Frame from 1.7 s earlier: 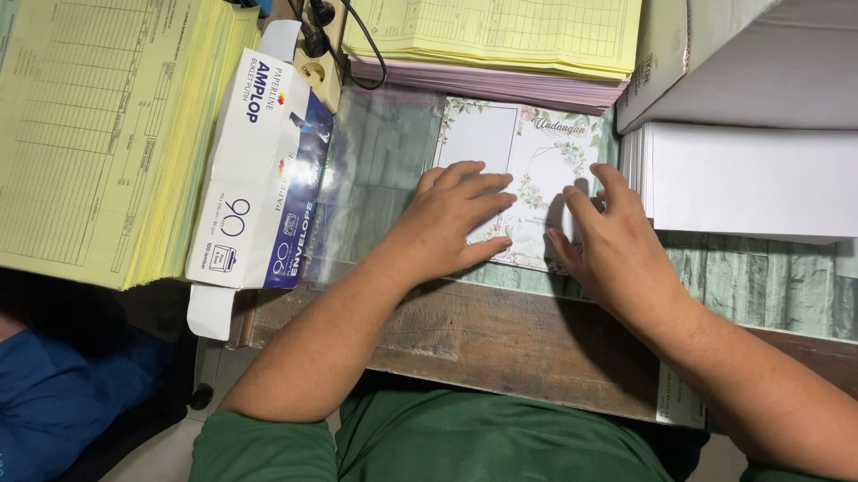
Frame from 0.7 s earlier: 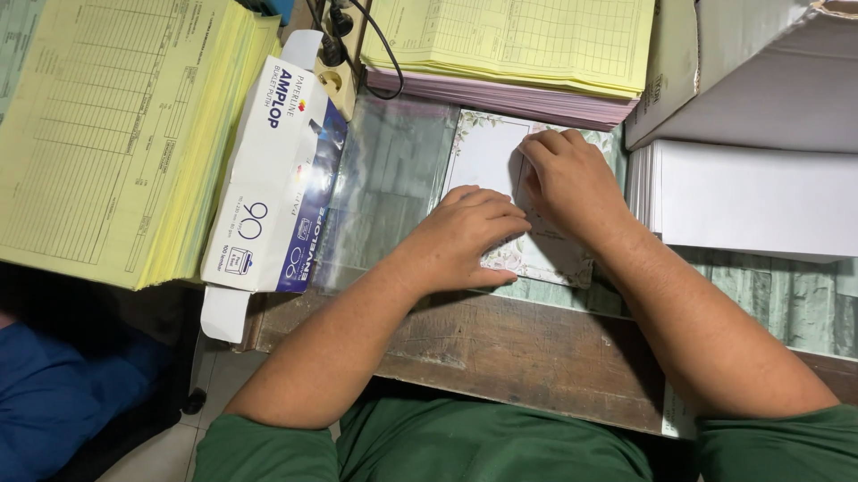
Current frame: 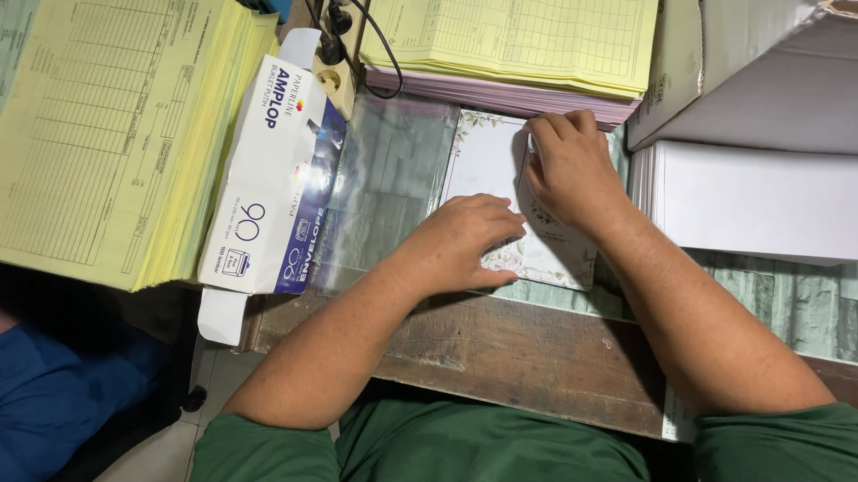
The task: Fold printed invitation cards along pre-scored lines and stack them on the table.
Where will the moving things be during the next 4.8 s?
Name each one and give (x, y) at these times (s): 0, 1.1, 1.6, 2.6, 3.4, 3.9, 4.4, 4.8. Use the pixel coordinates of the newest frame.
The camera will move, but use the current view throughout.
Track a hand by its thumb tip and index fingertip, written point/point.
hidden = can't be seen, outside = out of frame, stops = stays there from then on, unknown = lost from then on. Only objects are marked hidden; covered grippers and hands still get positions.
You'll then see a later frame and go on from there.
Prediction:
floral invitation card: hidden hidden hidden hidden outside outside (768, 238) (684, 217)
clear plastic sleeve: hidden hidden hidden hidden outside outside (756, 237) (656, 215)
left hand: (513, 280)/(524, 233) (509, 294)/(526, 244) (510, 290)/(527, 240) (510, 281)/(520, 239) (535, 241)/(538, 213) (531, 237)/(539, 219) (516, 279)/(533, 168) (497, 193)/(502, 164)
right hand: (537, 163)/(529, 132) (522, 170)/(525, 135) (522, 173)/(522, 135) (526, 180)/(523, 148) outside unknown

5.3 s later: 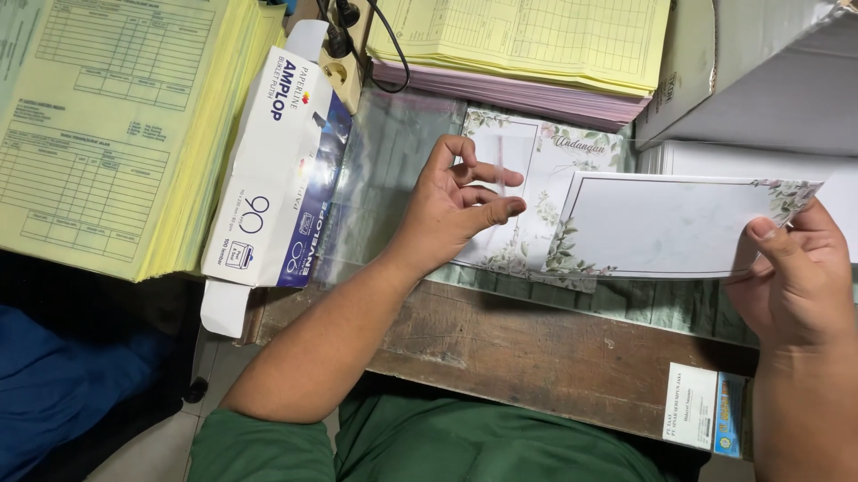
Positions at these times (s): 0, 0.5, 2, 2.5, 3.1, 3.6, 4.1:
floral invitation card: (681, 225) (664, 224) (638, 222) (472, 101) (407, 83) (407, 94) (411, 107)
clear plastic sleeve: (654, 221) (640, 219) (623, 220) (404, 239) (424, 259) (388, 238) (392, 232)
left hand: (518, 207)/(473, 171) (501, 187)/(488, 158) (523, 208)/(517, 213) (374, 144)/(361, 106) (319, 188)/(268, 160) (269, 213)/(211, 176) (289, 212)/(234, 167)
right hand: (755, 223)/(764, 184) (738, 221)/(751, 189) (723, 232)/(743, 209) (850, 220)/(856, 199) (453, 278)/(445, 269) (382, 293)/(385, 290) (372, 297)/(376, 279)

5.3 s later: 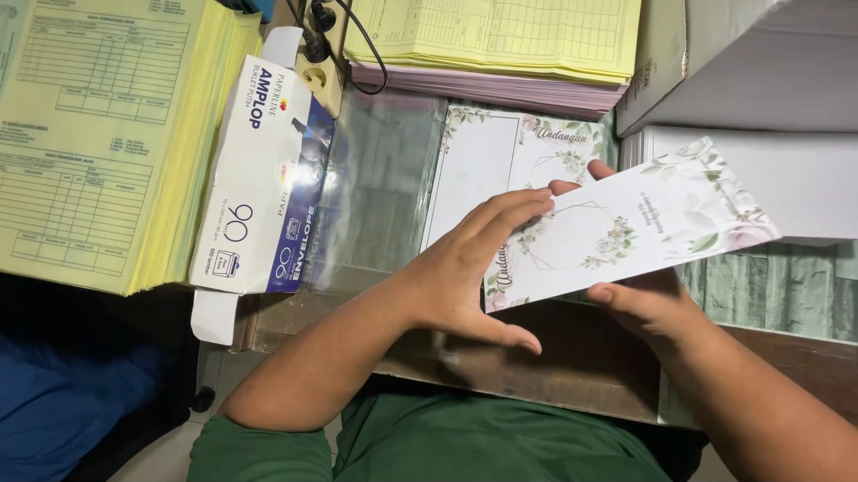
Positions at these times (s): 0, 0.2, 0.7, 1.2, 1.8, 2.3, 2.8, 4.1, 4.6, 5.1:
floral invitation card: (627, 228) (616, 231) (594, 221) (566, 181) (557, 146) (553, 191) (588, 161) (524, 188) (515, 194) (515, 194)
left hand: (537, 350)/(550, 210) (540, 316)/(536, 185) (528, 317)/(519, 172) (481, 231)/(509, 201) (478, 207)/(453, 146) (491, 218)/(478, 159) (471, 204)/(462, 159) (460, 205)/(454, 154) (461, 205)/(453, 161) (468, 212)/(456, 168)
right hand: (595, 292)/(596, 167) (574, 300)/(593, 174) (579, 295)/(616, 188) (622, 211)/(635, 182) (672, 254)/(651, 213) (620, 223)/(616, 199) (633, 200)/(644, 175) (558, 255)/(606, 168) (554, 241)/(566, 211) (553, 243)/(567, 209)

